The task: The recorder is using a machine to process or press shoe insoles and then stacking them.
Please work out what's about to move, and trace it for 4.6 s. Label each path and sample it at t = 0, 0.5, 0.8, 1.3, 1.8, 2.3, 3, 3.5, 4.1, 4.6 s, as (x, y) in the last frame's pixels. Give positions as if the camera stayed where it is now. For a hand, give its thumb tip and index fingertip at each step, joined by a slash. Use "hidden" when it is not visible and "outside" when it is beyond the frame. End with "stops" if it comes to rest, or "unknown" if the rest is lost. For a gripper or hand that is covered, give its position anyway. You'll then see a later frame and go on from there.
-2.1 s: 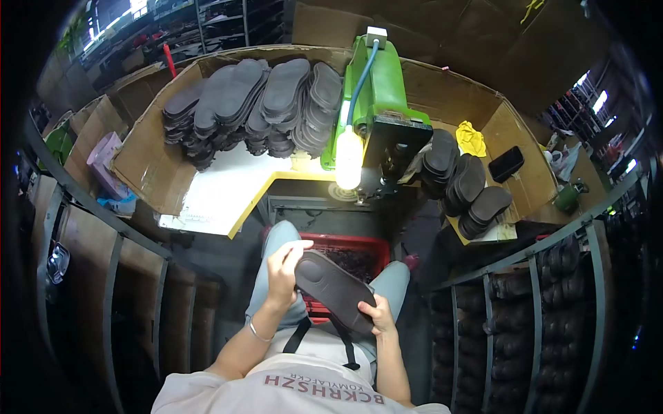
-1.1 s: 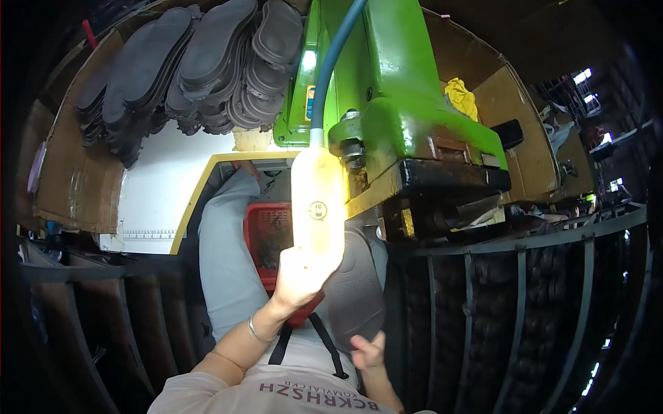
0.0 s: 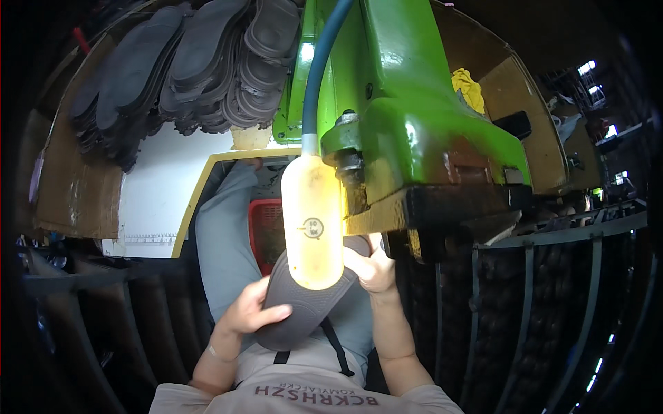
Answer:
dark grey shoe sole: (309, 293) (338, 290) (356, 294) (367, 261) (278, 263) (334, 288) (529, 186) (497, 185) (503, 183) (509, 181)
dark grey shoe sole: (205, 39) (205, 39) (205, 39) (205, 39) (205, 39) (205, 39) (205, 39) (179, 73) (304, 251) (493, 158)
left hand: (290, 305)/(295, 279) (319, 263)/(320, 250) (321, 275)/(317, 252) (320, 255)/(318, 236) (216, 249)/(214, 243) (327, 324)/(322, 315) (249, 106)/(241, 90) (139, 115)/(117, 110) (243, 236)/(239, 224) (467, 193)/(466, 194)
right hand: (340, 247)/(345, 235) (317, 346)/(317, 327) (390, 343)/(391, 323) (451, 227)/(450, 215) (366, 243)/(378, 220) (327, 249)/(349, 225) (523, 226)/(539, 230) (492, 203)/(502, 205) (350, 261)/(351, 242) (477, 177)/(498, 171)

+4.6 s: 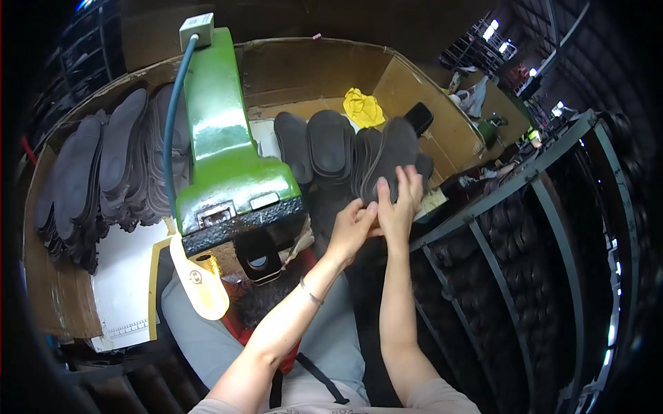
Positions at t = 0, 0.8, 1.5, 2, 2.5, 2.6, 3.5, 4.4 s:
dark grey shoe sole: (394, 160) (383, 157) stops
dark grey shoe sole: (121, 140) (125, 133) (103, 168) (275, 328) (295, 327) (303, 326) (255, 317) (292, 335)
left hand: (375, 203)/(378, 204) (123, 174)/(100, 176) (69, 215)/(62, 210) (260, 314)/(248, 301) (274, 299)/(269, 288) (285, 311)/(268, 286) (208, 334)/(206, 319) (264, 316)/(261, 304)
right hand: (380, 184)/(402, 169) (378, 191)/(389, 178) (301, 270)/(303, 261) (298, 354)/(292, 342) (302, 370)/(293, 346) (320, 365)/(314, 340) (323, 290)/(325, 259) (308, 387)/(299, 369)

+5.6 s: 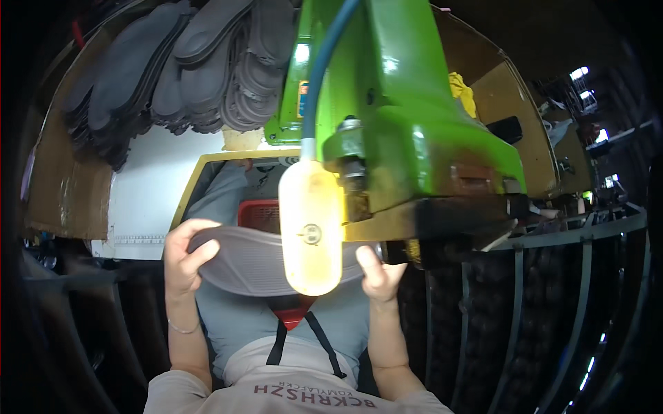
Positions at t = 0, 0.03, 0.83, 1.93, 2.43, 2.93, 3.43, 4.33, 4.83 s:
dark grey shoe sole: (275, 263) (272, 265) (347, 292) (501, 187) stops
dark grey shoe sole: (212, 23) (212, 23) (212, 23) (116, 135) (143, 246) (249, 273) (335, 283) (394, 97) (433, 106)
dark grey shoe sole: (205, 68) (205, 68) (205, 68) (205, 68) (206, 42) (225, 28) stops
left hand: (220, 246)/(221, 230) (216, 249)/(216, 235) (305, 308)/(303, 294) (86, 205)/(72, 189) (122, 292)/(106, 262) (205, 268)/(225, 220) (329, 255)/(328, 250) (393, 123)/(361, 105) (170, 139)/(169, 144)
right hand: (366, 253)/(375, 229) (357, 254)/(370, 226) (387, 261)/(403, 237) (426, 227)/(432, 226) (214, 101)/(238, 102) (290, 300)/(279, 279) (330, 325)/(332, 309) (393, 280)/(392, 275) (387, 268)/(386, 264)

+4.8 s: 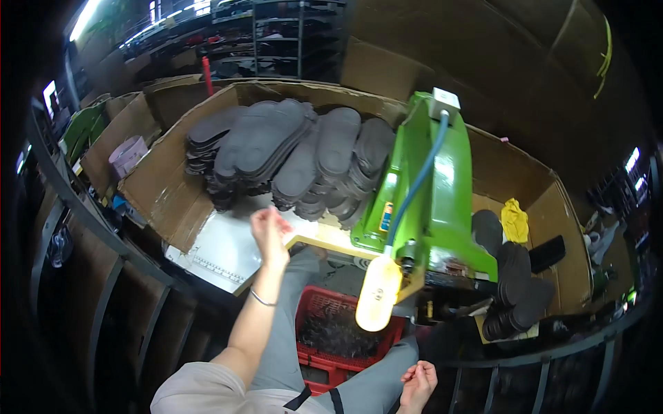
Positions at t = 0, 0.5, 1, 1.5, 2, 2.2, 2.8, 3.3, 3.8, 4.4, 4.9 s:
dark grey shoe sole: (270, 136) (272, 135) (318, 349) (374, 367) (396, 369) (395, 356) (332, 343) (359, 360) (374, 378) (389, 351) (348, 338)
left hand: (278, 211)/(274, 214) (264, 164)/(244, 145) (288, 350)/(283, 293) (386, 335)/(387, 327) (373, 351)/(373, 329) (371, 349)/(373, 329) (282, 321)/(286, 316) (366, 353)/(374, 336) (364, 353)/(368, 335) (353, 338)/(356, 318) (311, 329)/(304, 324)
right hand: (420, 366)/(419, 362) (399, 361)/(396, 358) (368, 375)/(359, 358) (344, 402)/(355, 383) (437, 387)/(447, 372) (468, 358)/(469, 342) (400, 351)/(410, 336) (392, 339)/(409, 322) outside/(372, 404) (465, 349)/(471, 332) (418, 350)/(425, 336)

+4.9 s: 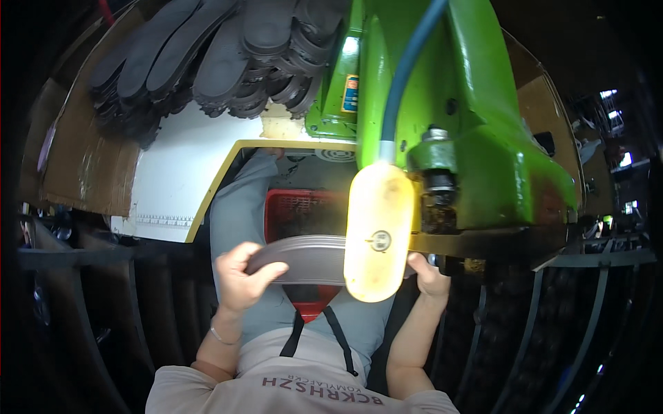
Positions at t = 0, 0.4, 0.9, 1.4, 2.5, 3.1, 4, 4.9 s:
dark grey shoe sole: (269, 12) (269, 12) (269, 12) (269, 12) (269, 12) (203, 41) (361, 281) (327, 270)
dark grey shoe sole: (329, 262) (405, 278) (319, 268) (328, 290) (442, 99) hidden hidden hidden
left hand: (283, 263)/(273, 257) (364, 259)/(364, 243) (259, 254)/(256, 252) (309, 319)/(307, 309) (200, 111)/(183, 91) (155, 63)/(119, 61) (363, 260)/(360, 252) (266, 271)/(268, 253)
right hand: (412, 258)/(417, 240) (457, 286)/(459, 268) (398, 268)/(398, 253) (355, 250)/(360, 238) (439, 121)/(419, 113) (396, 212)/(387, 211) (335, 328)/(341, 300) (407, 266)/(422, 237)

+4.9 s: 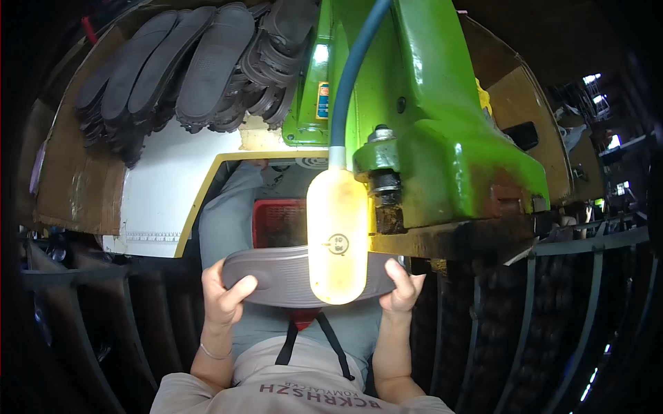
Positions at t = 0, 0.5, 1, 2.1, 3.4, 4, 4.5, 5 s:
dark grey shoe sole: (311, 276) (325, 295) (364, 305) (276, 287) (452, 120) hidden hidden hidden
dark grey shoe sole: (215, 62) (215, 62) (215, 62) (215, 62) (213, 53) (339, 291) (347, 298) (380, 273)
left hand: (252, 281)/(253, 263) (320, 272)/(326, 259) (332, 280)/(332, 259) (228, 277)/(216, 277) (176, 114)/(172, 110) (340, 279)/(336, 266) (338, 283)/(335, 263) (330, 265)/(329, 247)
right hand: (393, 267)/(406, 237) (349, 255)/(366, 236) (395, 338)/(400, 325) (340, 263)/(348, 246) (447, 144)/(463, 142) (328, 323)/(328, 305) (343, 346)/(345, 324) (459, 257)/(463, 239)

